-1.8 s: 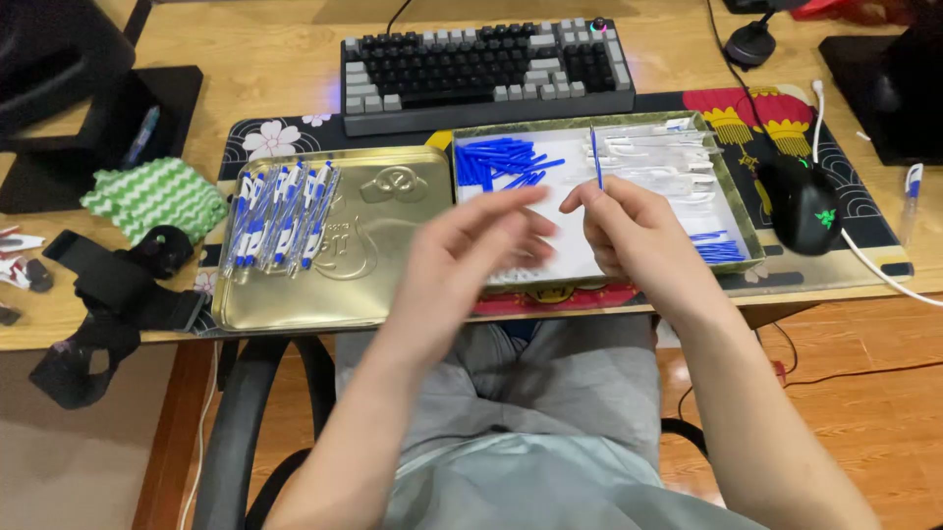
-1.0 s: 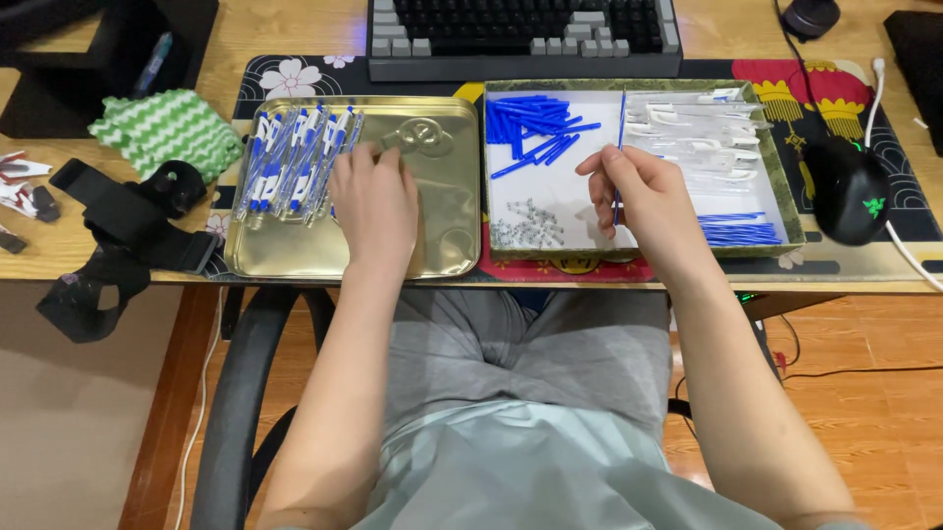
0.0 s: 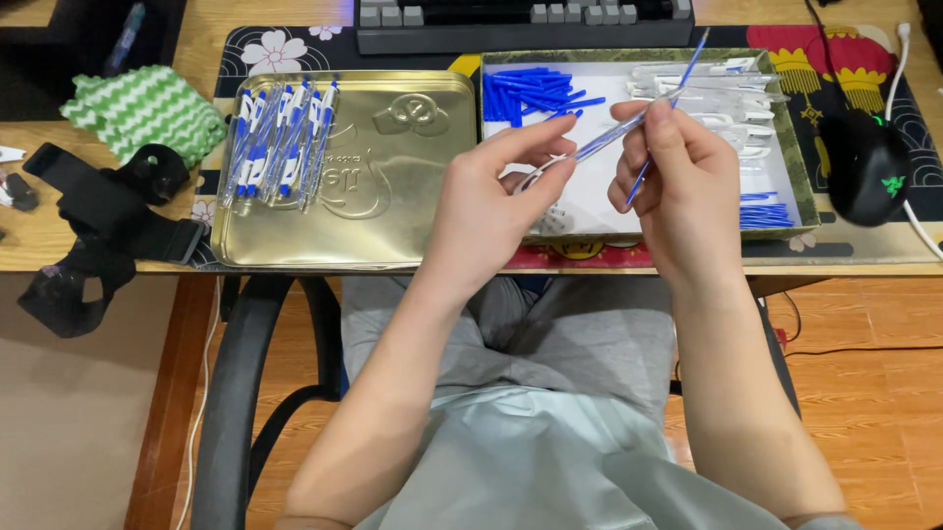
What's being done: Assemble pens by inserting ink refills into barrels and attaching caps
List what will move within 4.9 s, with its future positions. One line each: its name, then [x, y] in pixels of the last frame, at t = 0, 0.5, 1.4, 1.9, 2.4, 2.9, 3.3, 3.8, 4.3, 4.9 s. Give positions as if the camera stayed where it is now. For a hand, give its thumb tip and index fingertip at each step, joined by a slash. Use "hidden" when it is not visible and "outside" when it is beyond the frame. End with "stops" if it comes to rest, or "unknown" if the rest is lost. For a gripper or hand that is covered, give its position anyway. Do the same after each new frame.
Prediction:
blue ink refill: [666, 121] [719, 146] [613, 181] [652, 170] [690, 192] [685, 157] [777, 138] [648, 131] [612, 116] [557, 93]
clear pen barrel with white clip: [592, 147] [495, 106] [559, 158] [552, 211] [569, 239] [536, 253] [532, 246] [509, 248] [532, 268] [535, 305]
blue pen plunger: hidden [404, 96] hidden hidden [606, 200] [643, 192] [731, 176] [618, 149] [542, 106] hidden
left hand: [566, 165]/[575, 125] [422, 90]/[429, 70] [546, 134]/[533, 115] [561, 167]/[557, 150] [595, 242]/[584, 222] [548, 261]/[570, 250] [541, 258]/[557, 252] [513, 258]/[520, 242] [541, 264]/[549, 249] [533, 264]/[534, 244]
right hand: [656, 102]/[614, 116] [702, 131]/[656, 126] [576, 159]/[557, 147] [626, 161]/[590, 151] [622, 196]/[603, 192] [642, 160]/[640, 175] [721, 151]/[725, 160] [606, 164]/[604, 155] [553, 118]/[542, 112] [525, 119]/[524, 136]

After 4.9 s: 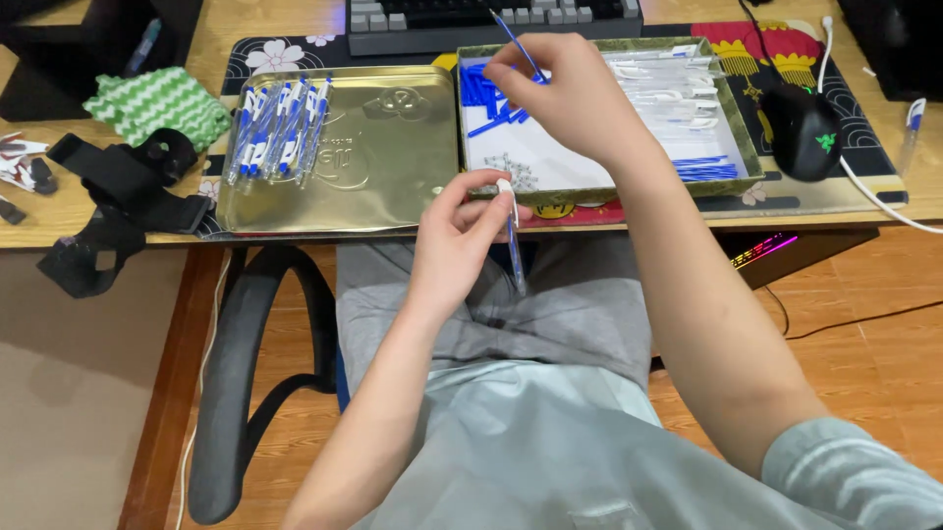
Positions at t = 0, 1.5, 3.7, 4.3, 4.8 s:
blue ink refill: [519, 47] hidden hidden hidden [606, 168]
clear pen barrel with white clip: [513, 236] [679, 24] hidden hidden hidden
blue ink refill: hidden [558, 167] [541, 159] [512, 145] [532, 151]
small metal spring: hidden [579, 119] [555, 111] [522, 97] [548, 109]
left hand: [508, 195]/[509, 183] [532, 229]/[540, 230] [523, 218]/[533, 224] [501, 211]/[510, 213] [508, 211]/[513, 214]
right hand: [494, 69]/[495, 88] outside/[759, 16] [597, 426]/[607, 419] unknown

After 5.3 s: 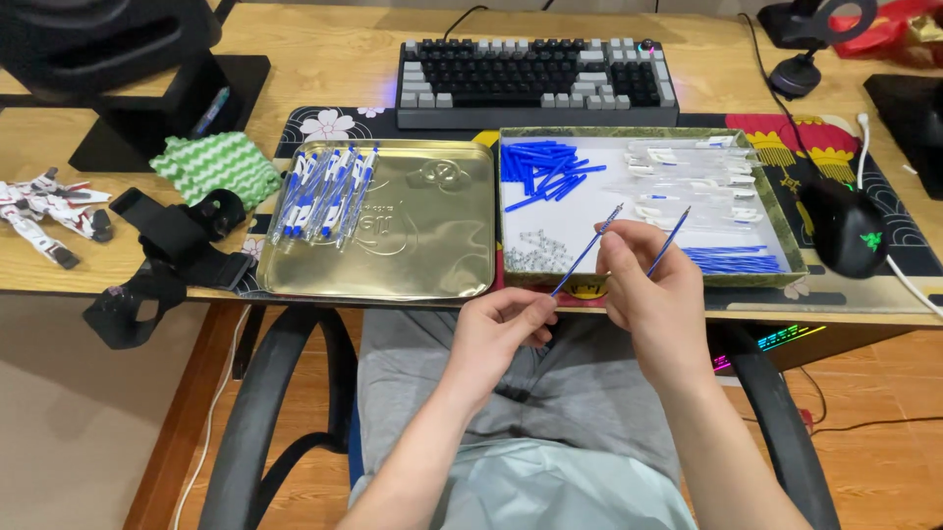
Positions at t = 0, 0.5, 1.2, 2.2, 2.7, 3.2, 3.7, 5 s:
blue ink refill: [666, 244] [710, 197] [597, 203] [738, 235] [746, 217] [657, 241] [583, 269] [605, 214]
blue ink refill: [585, 252] [589, 253] [526, 211] [713, 255] hidden hidden hidden hidden
small metal spring: [609, 221] [631, 202] [549, 218] [585, 215] [585, 215] [585, 215] [585, 215] hidden
clear pen barrel with white clip: hidden hidden hidden hidden hidden hidden [378, 188] [549, 243]
left hand: [551, 304]/[553, 301] [551, 306]/[554, 304] [515, 275]/[522, 277] [412, 204]/[421, 197] [426, 226]/[405, 201] [425, 235]/[397, 201] [408, 232]/[404, 212] [558, 254]/[553, 232]
right hand: [609, 239]/[597, 231] [634, 195]/[625, 195] [555, 226]/[548, 213] [715, 259]/[714, 262] [700, 237]/[695, 241] [619, 264]/[605, 258] [555, 288]/[541, 291] [561, 218]/[552, 227]

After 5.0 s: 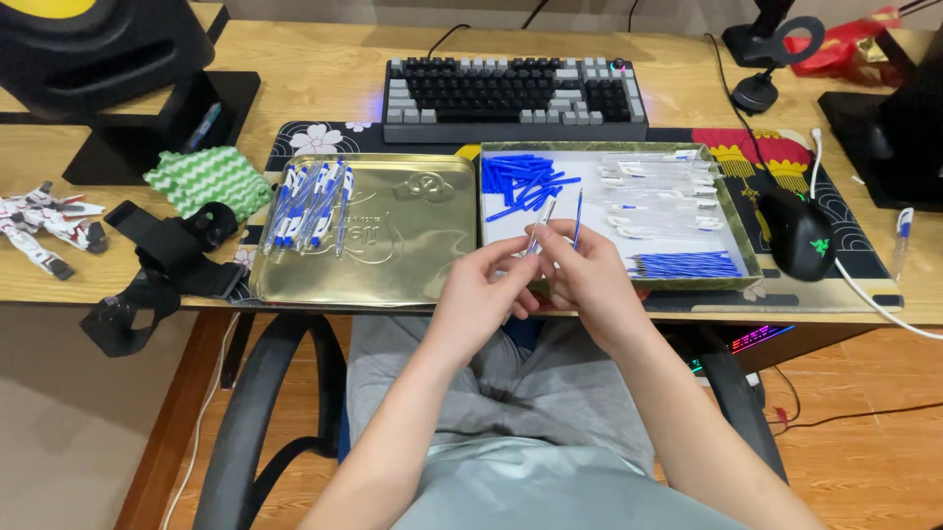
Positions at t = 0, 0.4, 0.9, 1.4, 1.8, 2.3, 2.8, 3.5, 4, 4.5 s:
blue ink refill: [578, 221] [590, 223] [615, 225] [607, 220] [576, 209] [574, 213] [591, 229] [613, 208] [636, 140] [529, 145]
clear pen barrel with white clip: [528, 247] [532, 250] [515, 242] [507, 232] [516, 215] [522, 217] [532, 239] [542, 275] [527, 271] [518, 264]
blue pen plunger: hidden [560, 209] [543, 189] [527, 170] [514, 154] [506, 156] [535, 182] [567, 219] [589, 173] [530, 166]
left hand: [536, 258]/[532, 237] [531, 268]/[527, 250] [523, 249]/[519, 243] [505, 213]/[509, 202] [512, 195]/[517, 187] [515, 199]/[521, 188] [536, 227]/[529, 207] [560, 263]/[555, 247] [533, 250]/[547, 247] [522, 247]/[536, 245]
right hand: [538, 225]/[531, 233] [572, 210]/[551, 231] [594, 210]/[561, 214] [566, 214]/[547, 204] [547, 204]/[531, 194] [548, 207]/[532, 195] [561, 225]/[539, 217] [576, 215]/[559, 220] [600, 141]/[586, 158] [524, 163]/[538, 175]

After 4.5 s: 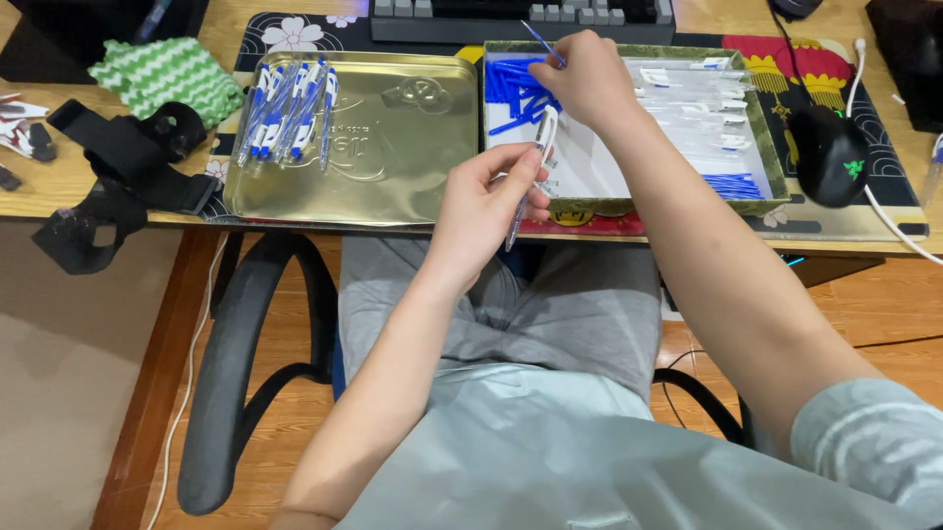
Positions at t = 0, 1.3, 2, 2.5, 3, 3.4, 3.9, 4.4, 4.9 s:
blue ink refill: [542, 44] [585, 86] [744, 99] [726, 85] [714, 75] [707, 70] [725, 69] [760, 57] [757, 40]
clear pen barrel with white clip: [530, 177] [522, 160] [634, 125] [681, 62] [735, 59] [692, 80] [683, 78] stops
small metal spring: hidden hidden hidden hidden [638, 65] [655, 79] [645, 83] [647, 80] [660, 65]
left hand: [536, 155]/[551, 154] [522, 141]/[525, 130] [535, 154]/[539, 140] [574, 190]/[590, 189] [557, 180]/[573, 183] [573, 188]/[588, 191] [570, 190]/[585, 192] [568, 187]/[584, 190] [564, 189]/[578, 189]
right hand: [536, 66]/[550, 82] [556, 97]/[549, 123] [661, 117]/[651, 108] [763, 120]/[830, 59] [725, 59]/[736, 41] [702, 96]/[698, 77] [707, 98]/[713, 79] [713, 60]/[689, 61] [691, 23]/[678, 41]

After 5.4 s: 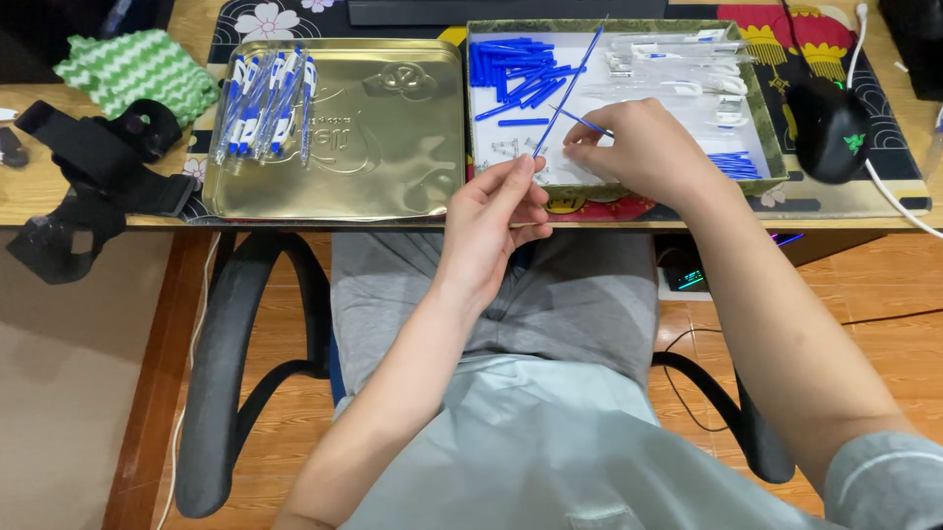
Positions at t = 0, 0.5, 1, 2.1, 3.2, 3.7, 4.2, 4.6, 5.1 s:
blue ink refill: [584, 122] [565, 126] [658, 53] [734, 133] [751, 105] [674, 136] [682, 135] [683, 138] [738, 98]
blue ink refill: [569, 91] [568, 88] [577, 90] [696, 162] hidden hidden hidden hidden hidden
clear pen with blue plunger: [306, 109] [306, 109] [306, 109] [306, 109] [306, 109] [306, 109] [310, 106] [349, 85] [629, 155]
left hand: [526, 161]/[544, 162] [526, 159]/[541, 161] [538, 164]/[555, 160] [538, 167]/[555, 169] [369, 120]/[377, 112] [341, 151]/[315, 140] [311, 142]/[298, 134] [318, 113]/[318, 105] [560, 184]/[572, 173]
right hand: [572, 147]/[570, 152] [562, 165]/[555, 152] [583, 77]/[568, 76] [714, 173]/[712, 178] [717, 115]/[715, 146] [634, 146]/[630, 175] [640, 147]/[632, 173] [639, 149]/[631, 173] [665, 110]/[655, 132]

